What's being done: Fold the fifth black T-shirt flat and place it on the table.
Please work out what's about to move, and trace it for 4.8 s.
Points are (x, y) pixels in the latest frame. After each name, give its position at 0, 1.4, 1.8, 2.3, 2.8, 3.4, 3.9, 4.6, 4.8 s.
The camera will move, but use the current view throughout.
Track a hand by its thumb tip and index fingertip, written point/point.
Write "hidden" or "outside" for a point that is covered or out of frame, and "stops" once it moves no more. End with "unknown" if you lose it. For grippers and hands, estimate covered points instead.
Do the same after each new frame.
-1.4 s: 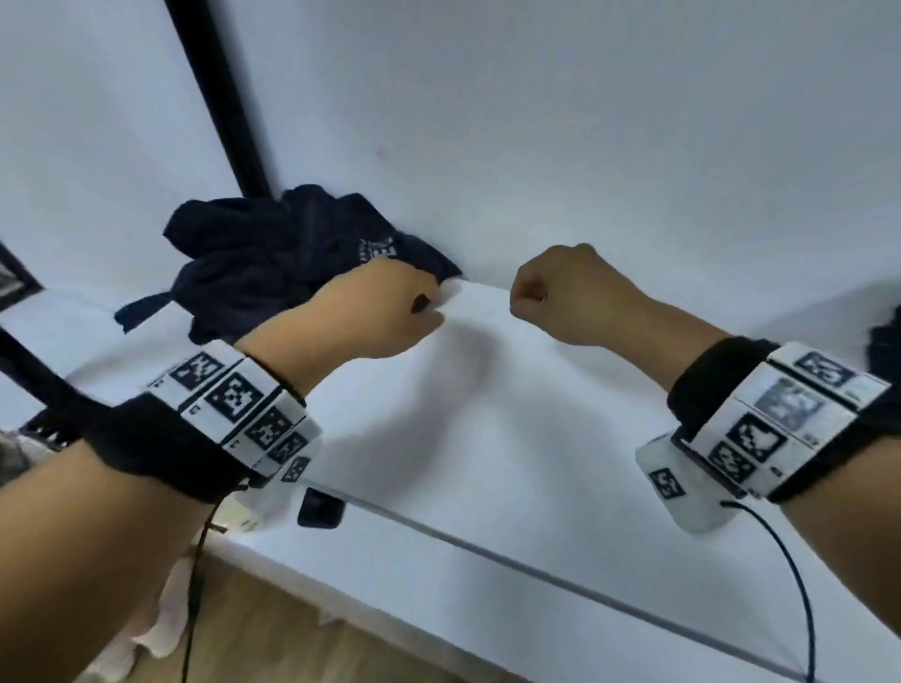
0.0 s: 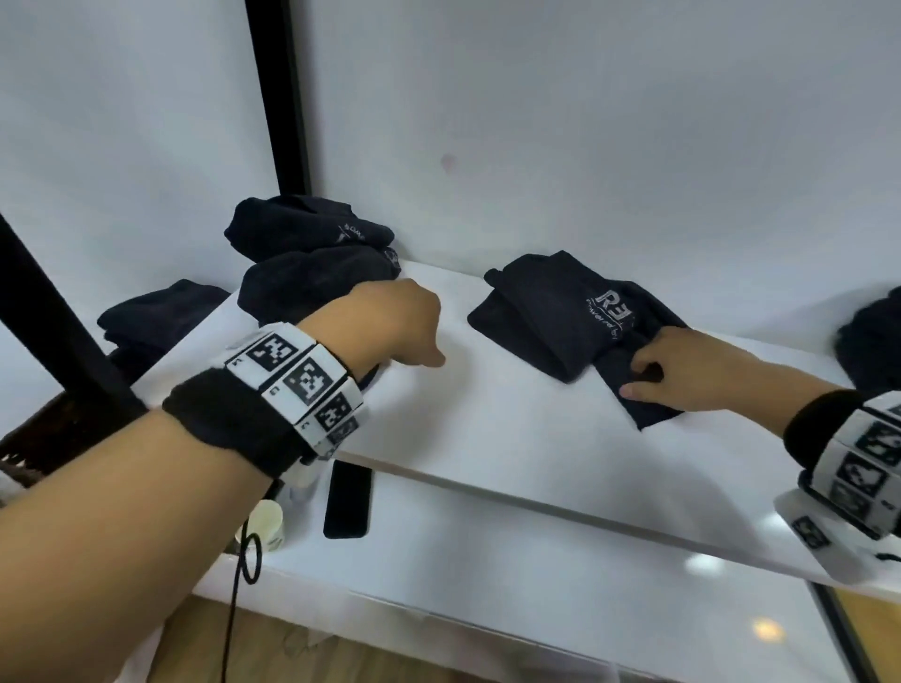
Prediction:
black cloth with white logo: (577, 324) (727, 302) (690, 314) (693, 298) (679, 334) (643, 363) (626, 364) (587, 355) (563, 304)
left hand: (443, 358)/(410, 341) (524, 217)/(514, 224) (733, 184)/(720, 193) (582, 186)/(578, 203) (568, 249)/(577, 268) (525, 262)/(533, 262) (567, 247)/(584, 246) (424, 242)/(434, 230) (403, 178)/(416, 183)
right hand: (621, 395)/(641, 386) outside (694, 215)/(689, 210) (757, 228)/(742, 223) (621, 263)/(640, 268) (527, 267)/(535, 274) (611, 308)/(607, 311) (681, 253)/(665, 250) (707, 198)/(710, 176)

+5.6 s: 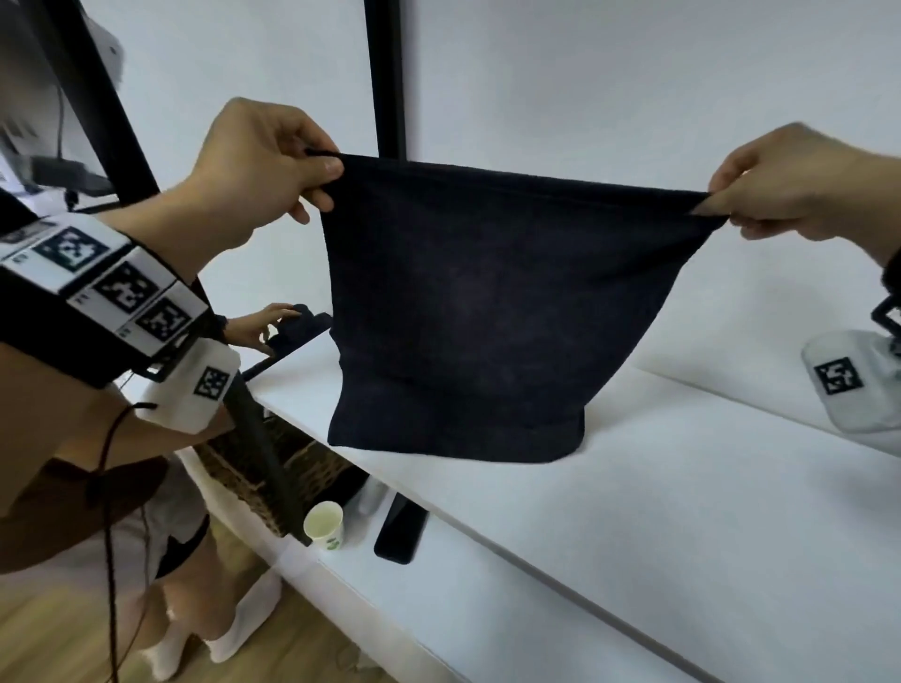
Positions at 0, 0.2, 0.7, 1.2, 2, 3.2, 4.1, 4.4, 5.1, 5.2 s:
black cloth with white logo: (479, 310) (491, 292) (663, 231) (778, 228) (711, 449) (731, 484) (720, 539) (790, 512) (754, 480) (750, 481)
left hand: (334, 166)/(334, 165) (368, 134)/(367, 132) (509, 75)/(518, 71) (621, 77)/(628, 72) (512, 419)/(508, 417) (623, 437)/(630, 418) (657, 435)/(763, 468) (682, 463)/(720, 476) (693, 423)/(707, 382) (692, 427)/(709, 392)
right hand: (702, 215)/(716, 206) (748, 222)/(746, 218) outside outside outside (876, 567)/(870, 536) outside (896, 469)/outside (817, 441)/(811, 438) (811, 435)/(811, 439)

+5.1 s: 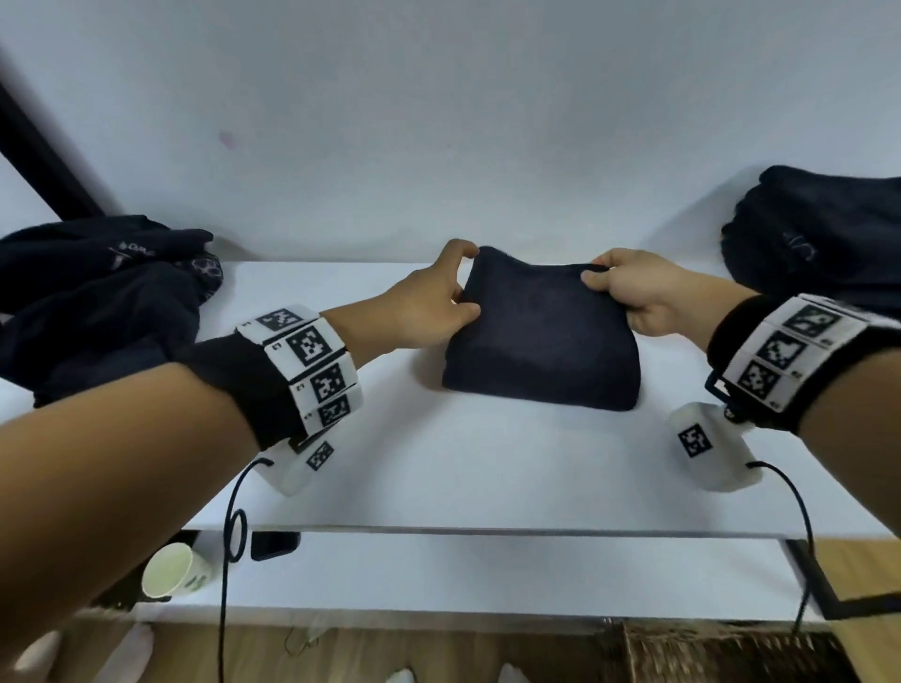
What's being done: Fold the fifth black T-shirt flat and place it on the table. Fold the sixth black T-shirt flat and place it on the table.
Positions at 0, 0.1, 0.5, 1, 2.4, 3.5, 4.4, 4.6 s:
black cloth with white logo: (543, 334) (540, 335) (548, 359) (541, 340) outside (869, 222) hidden hidden
black cloth with white logo: (106, 324) (106, 324) (106, 324) (106, 324) hidden hidden outside outside
left hand: (477, 305)/(480, 257) (478, 308)/(485, 267) (537, 326)/(535, 295) (496, 327)/(485, 277) (880, 155)/(891, 120) (796, 233)/(798, 221) (89, 408)/(119, 395) (92, 387)/(103, 391)
right hand: (581, 276)/(575, 276) (575, 273)/(576, 276) (539, 319)/(544, 302) (576, 326)/(594, 304) outside (900, 181)/(876, 180) (120, 387)/(136, 371) (123, 400)/(144, 376)

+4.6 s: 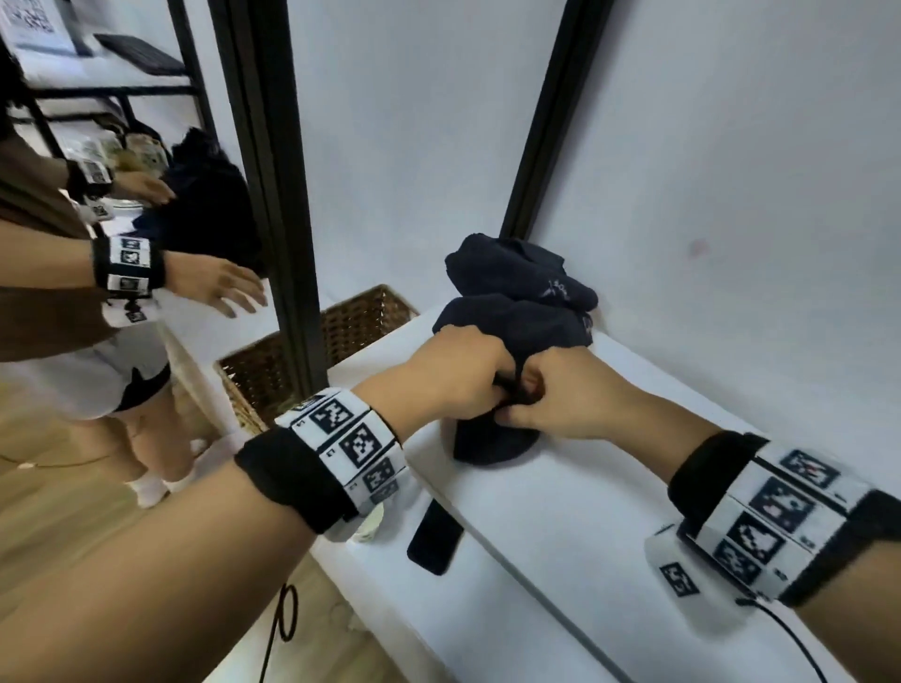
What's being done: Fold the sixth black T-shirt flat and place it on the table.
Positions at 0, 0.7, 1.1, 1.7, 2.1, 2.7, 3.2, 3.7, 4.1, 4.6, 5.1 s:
black cloth with white logo: (510, 345) (827, 415) outside (757, 473) (715, 451) outside outside outside outside outside outside
left hand: (499, 391)/(499, 397) outside (833, 302)/(847, 295) (836, 288)/(801, 285) (819, 266)/(774, 272) outside outside outside outside (838, 629)/(797, 609) (852, 458)/(841, 439)
right hand: (507, 414)/(533, 407) outside outside outside (783, 481)/(777, 442) outside unknown

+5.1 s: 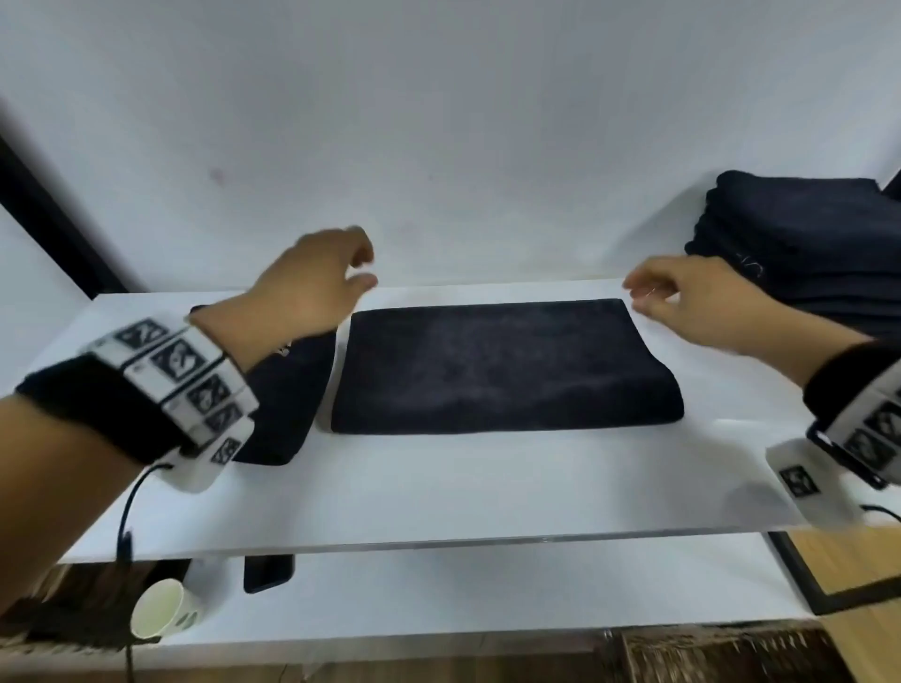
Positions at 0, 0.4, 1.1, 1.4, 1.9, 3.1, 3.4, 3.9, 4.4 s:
black cloth with white logo: (504, 369) (542, 382) (538, 414) (534, 433) (557, 355) (625, 401) (710, 269) (852, 208) (843, 213)
left hand: (374, 274)/(369, 266) (435, 363)/(449, 341) (460, 365)/(523, 340) (451, 591)/(521, 488) (482, 276)/(496, 297) (536, 353)/(526, 342) (608, 226)/(572, 182) (808, 162)/(783, 146) (807, 186)/(769, 175)
right hand: (634, 304)/(625, 292) (615, 461)/(600, 394) (641, 597)/(550, 497) (678, 577)/(611, 533) (601, 303)/(592, 306) (639, 365)/(647, 385) (771, 234)/(752, 257) outside outside

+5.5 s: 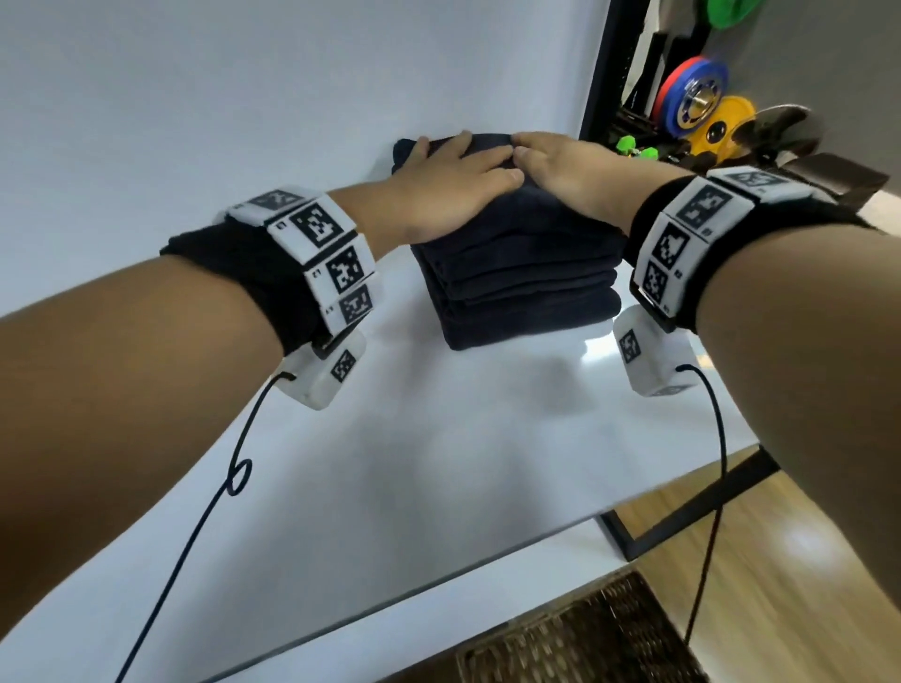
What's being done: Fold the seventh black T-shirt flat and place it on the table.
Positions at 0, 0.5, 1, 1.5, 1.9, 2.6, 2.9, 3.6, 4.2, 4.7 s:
black cloth with white logo: (514, 208) (516, 154) (516, 154) (516, 154) (516, 154) (516, 154) (516, 154) (516, 154) hidden hidden
left hand: (517, 174)/(516, 150) (180, 320)/(214, 293) outside outside unknown
right hand: (518, 150)/(513, 145) (454, 113)/(456, 112) outside outside unknown

